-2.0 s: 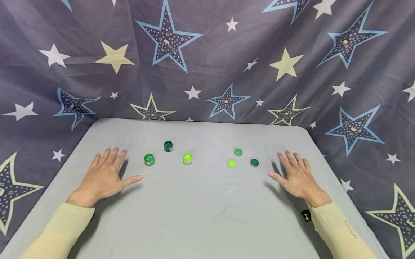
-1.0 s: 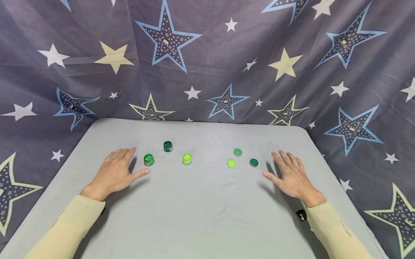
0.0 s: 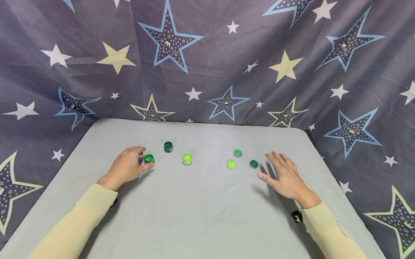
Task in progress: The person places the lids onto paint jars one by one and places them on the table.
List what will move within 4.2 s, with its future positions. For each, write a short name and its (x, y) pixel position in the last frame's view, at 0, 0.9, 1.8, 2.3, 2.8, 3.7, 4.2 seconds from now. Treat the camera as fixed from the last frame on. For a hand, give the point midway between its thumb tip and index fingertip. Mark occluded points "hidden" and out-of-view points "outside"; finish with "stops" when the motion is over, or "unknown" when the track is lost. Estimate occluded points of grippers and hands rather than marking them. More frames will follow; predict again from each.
green paint jar: (149, 160) (149, 160) (150, 161) (157, 164) (166, 169) (180, 177) (183, 180)
left hand: (145, 157) (147, 161) (147, 164) (155, 167) (164, 172) (177, 181) (180, 183)
right hand: (257, 163) (250, 160) (243, 155) (239, 153) (237, 151) (231, 151) (231, 151)

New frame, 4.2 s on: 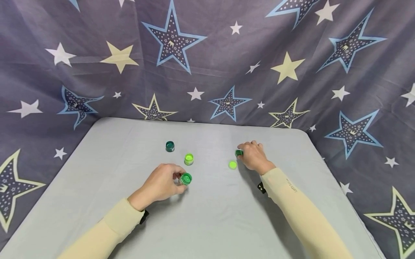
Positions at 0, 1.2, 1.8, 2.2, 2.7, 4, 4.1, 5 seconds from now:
green paint jar: (185, 179) (189, 183) (191, 184) (192, 186) (193, 187) (196, 190) (196, 190) (200, 192)
green jar lid: (239, 153) (239, 151) (239, 152) (237, 158) (235, 164) (227, 176) (227, 178) (221, 185)
left hand: (182, 183) (186, 186) (188, 188) (188, 190) (189, 190) (192, 193) (192, 193) (196, 195)
right hand: (232, 151) (232, 151) (232, 153) (229, 159) (227, 165) (221, 178) (220, 179) (215, 187)

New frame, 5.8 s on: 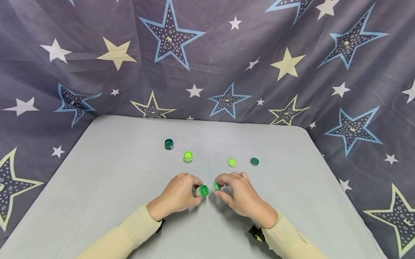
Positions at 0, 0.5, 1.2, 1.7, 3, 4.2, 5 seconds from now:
green jar lid: (217, 187) (213, 189) (210, 191) stops
right hand: (209, 189) (207, 191) (205, 193) (203, 194) (201, 194) (201, 197) (203, 194)

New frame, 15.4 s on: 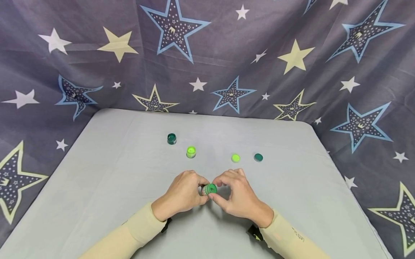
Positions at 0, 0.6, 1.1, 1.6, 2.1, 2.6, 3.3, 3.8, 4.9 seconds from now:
green paint jar: (206, 190) (205, 190) (205, 190) (205, 190) (205, 190) (205, 190) (205, 190) (205, 187) (179, 175)
green jar lid: (211, 189) (212, 188) (211, 188) (211, 190) (211, 189) (211, 188) (211, 188) (209, 187) (182, 173)
left hand: (204, 195) (205, 193) (204, 193) (205, 192) (205, 193) (204, 193) (204, 193) (203, 190) (177, 178)
right hand: (206, 191) (207, 190) (207, 188) (206, 191) (205, 191) (206, 191) (207, 189) (213, 182) (223, 178)

